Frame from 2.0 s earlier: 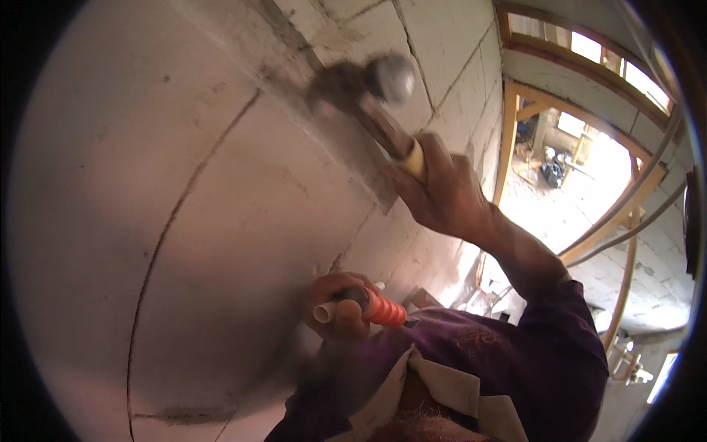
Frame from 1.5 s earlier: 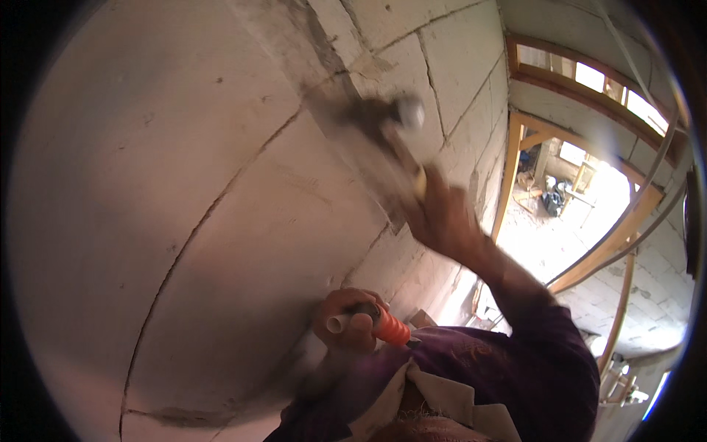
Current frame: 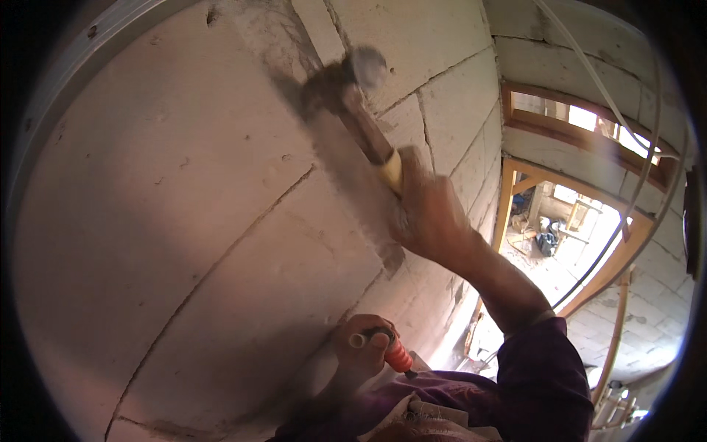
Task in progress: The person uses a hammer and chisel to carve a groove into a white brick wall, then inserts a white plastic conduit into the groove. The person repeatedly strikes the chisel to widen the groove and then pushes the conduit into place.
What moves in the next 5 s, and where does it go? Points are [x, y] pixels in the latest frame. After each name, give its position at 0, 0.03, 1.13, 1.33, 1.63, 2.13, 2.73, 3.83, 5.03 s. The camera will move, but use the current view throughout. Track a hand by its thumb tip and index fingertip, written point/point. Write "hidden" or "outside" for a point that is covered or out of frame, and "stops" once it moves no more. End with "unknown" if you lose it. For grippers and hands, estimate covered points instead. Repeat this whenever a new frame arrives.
claw hammer: [368, 135] [372, 147] [431, 113] [364, 32] [360, 14] [378, 10] [363, 13] outside outside
orange-handled chisel: [397, 355] [397, 355] [416, 346] [413, 348] [412, 348] [412, 348] hidden hidden hidden
short white plastic conduit piece: [359, 340] [360, 341] [397, 327] stops
left hand: [380, 340]/[386, 327] [382, 341]/[387, 329] [418, 322]/[415, 320] [417, 321]/[413, 323] [418, 325]/[414, 329] [415, 327]/[413, 332] [417, 325]/[414, 331] [421, 331]/[420, 323] [413, 330]/[418, 331]
right hand: [380, 197]/[396, 161] [385, 209]/[401, 175] [427, 166]/[426, 147] [364, 80]/[386, 63] [353, 61]/[378, 44] [361, 50]/[388, 27] [364, 49]/[386, 19] [376, 45]/[398, 27] [372, 32]/[392, 15]

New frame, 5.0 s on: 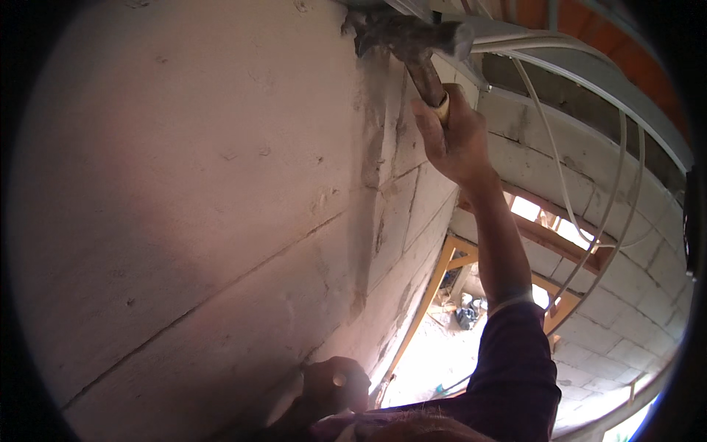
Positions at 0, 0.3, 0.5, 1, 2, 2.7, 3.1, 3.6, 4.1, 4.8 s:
claw hammer: [425, 77] [424, 75] [426, 75] [445, 79] [425, 83] [432, 268] [395, 369] [408, 339] [402, 347] [413, 337]
orange-handled chisel: hidden hidden hidden hidden hidden hidden [376, 399] [384, 366] [391, 363] [404, 360]
short white plastic conduit piece: [339, 379] [338, 380] [338, 380] [336, 380] [340, 382] [337, 384] [360, 386] [367, 376] [384, 385] [388, 373]
left hand: [358, 381]/[361, 382] [356, 382]/[359, 383] [355, 383]/[359, 382] [354, 381]/[355, 375] [363, 382]/[358, 372] [366, 382]/[360, 385] [381, 383]/[373, 379] [374, 354]/[376, 348] [378, 353]/[388, 340] [395, 338]/[398, 341]
right hand: [411, 107]/[428, 97] [411, 103]/[431, 91] [407, 106]/[425, 91] [418, 108]/[434, 101] [415, 116]/[432, 121] [404, 290]/[414, 294] [381, 391]/[374, 372] [385, 379]/[387, 356] [387, 378]/[382, 363] [405, 374]/[394, 358]

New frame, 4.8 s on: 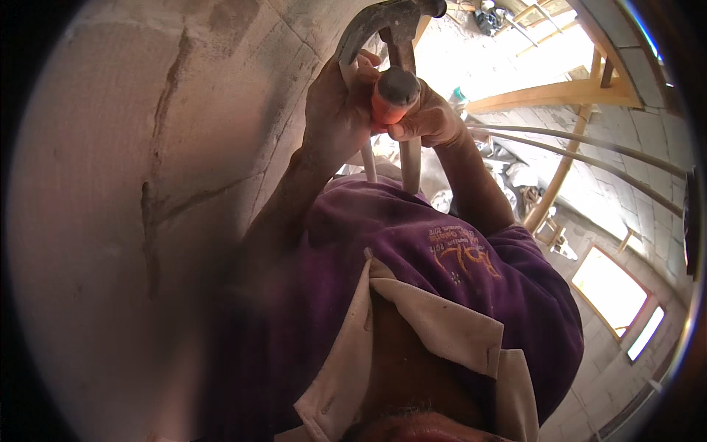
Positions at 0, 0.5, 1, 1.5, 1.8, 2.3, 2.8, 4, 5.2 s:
claw hammer: [403, 61] [443, 39] [412, 111] [374, 116] [370, 124] [369, 135] stops
orange-handled chisel: [390, 105] [431, 65] [399, 112] [362, 114] [358, 125] [360, 137] stops
short white plastic conduit piece: [362, 133] [415, 88] hidden hidden hidden hidden hidden [382, 181] [383, 186]
left hand: [364, 66]/[377, 65] [361, 138]/[356, 143] [326, 207]/[314, 201] [322, 213]/[310, 208] [324, 212]/[312, 206] [327, 211]/[314, 205] [330, 209]/[316, 202] [314, 153]/[316, 171] [324, 147]/[322, 162]
right hand: [393, 134]/[371, 102] [434, 79]/[408, 65] [402, 123]/[401, 123] [368, 121]/[368, 124] [365, 137]/[366, 139] [364, 147]/[367, 149] stops

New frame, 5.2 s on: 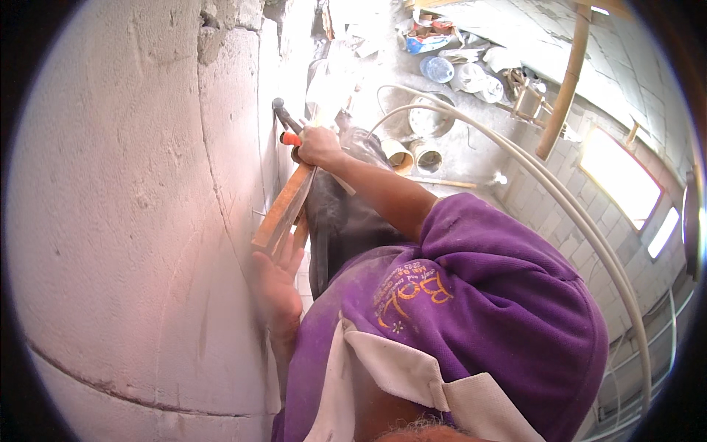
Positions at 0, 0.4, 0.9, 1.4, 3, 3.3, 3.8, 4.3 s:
claw hammer: [300, 130] [301, 131] [303, 129] [330, 94] [320, 8] [297, 22] hidden hidden
orange-handled chisel: [292, 139] [293, 140] [294, 138] [309, 90] hidden hidden hidden hidden
left hand: [251, 252]/[261, 232] [251, 256]/[262, 235] [313, 245]/[300, 235] [317, 245]/[305, 238] [323, 260]/[308, 243] [320, 264]/[303, 251] [324, 259]/[303, 241] [317, 279]/[301, 269]
right hand: [304, 149]/[307, 143] [305, 146]/[310, 139] [307, 145]/[311, 144] [318, 100]/[319, 101] outside outside outside outside

